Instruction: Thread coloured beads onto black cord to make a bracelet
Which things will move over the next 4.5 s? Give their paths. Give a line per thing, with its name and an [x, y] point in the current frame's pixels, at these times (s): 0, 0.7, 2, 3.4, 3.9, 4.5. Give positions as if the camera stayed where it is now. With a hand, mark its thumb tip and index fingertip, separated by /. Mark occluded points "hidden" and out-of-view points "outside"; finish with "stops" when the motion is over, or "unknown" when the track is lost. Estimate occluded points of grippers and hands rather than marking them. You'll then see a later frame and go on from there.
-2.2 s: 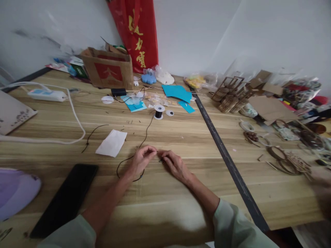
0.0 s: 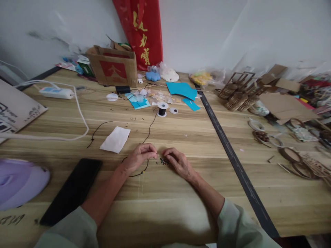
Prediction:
small bead: [163, 155] [169, 162] [164, 156] stops
left hand: [157, 154]/[154, 156] [157, 162]/[159, 166] [162, 158]/[161, 158] stops
right hand: [168, 156]/[165, 157] [171, 163]/[170, 162] [166, 158]/[166, 158] stops

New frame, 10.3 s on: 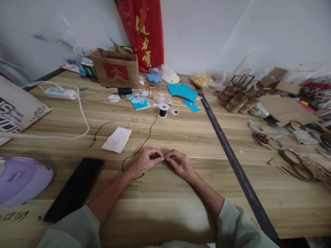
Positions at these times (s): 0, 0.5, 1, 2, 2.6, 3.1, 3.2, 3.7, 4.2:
black cord from spool: [126, 158] [126, 159] [125, 159] [137, 153] [122, 154] stops
small bead: [164, 158] [164, 159] [157, 157] [143, 169] hidden hidden hidden hidden hidden
left hand: [163, 159]/[163, 160] [165, 161]/[164, 159] [156, 157]/[156, 160] [138, 169]/[138, 173] [158, 158]/[164, 153] [161, 160]/[162, 161] [161, 160]/[162, 162] [156, 151]/[155, 153] [158, 152]/[156, 153]
right hand: [167, 159]/[165, 160] [166, 160]/[165, 161] [167, 159]/[165, 161] [167, 157]/[165, 159] [167, 159]/[163, 161] [166, 160]/[163, 161] [165, 160]/[163, 162] [160, 165]/[157, 163] [159, 165]/[157, 163]

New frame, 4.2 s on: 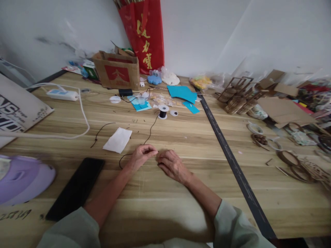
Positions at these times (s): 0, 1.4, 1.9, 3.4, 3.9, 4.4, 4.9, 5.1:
left hand: [158, 153]/[156, 153] [160, 159]/[160, 161] stops
right hand: [159, 165]/[157, 163] [164, 160]/[163, 159] [164, 160]/[163, 160] stops

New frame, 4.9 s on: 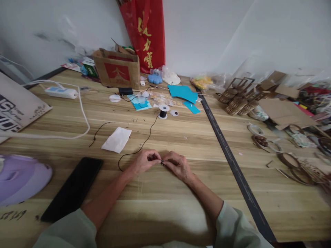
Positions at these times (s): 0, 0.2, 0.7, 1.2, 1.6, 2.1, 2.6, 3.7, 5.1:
small bead: [162, 160] [162, 160] [162, 160] [153, 159] hidden hidden hidden hidden hidden
left hand: [160, 161]/[159, 162] [160, 161]/[160, 161] [160, 162]/[160, 161] [150, 160]/[154, 159] [152, 159]/[160, 154] [161, 161]/[162, 160] [158, 157]/[159, 158] [157, 156]/[158, 157] [158, 159]/[159, 161]

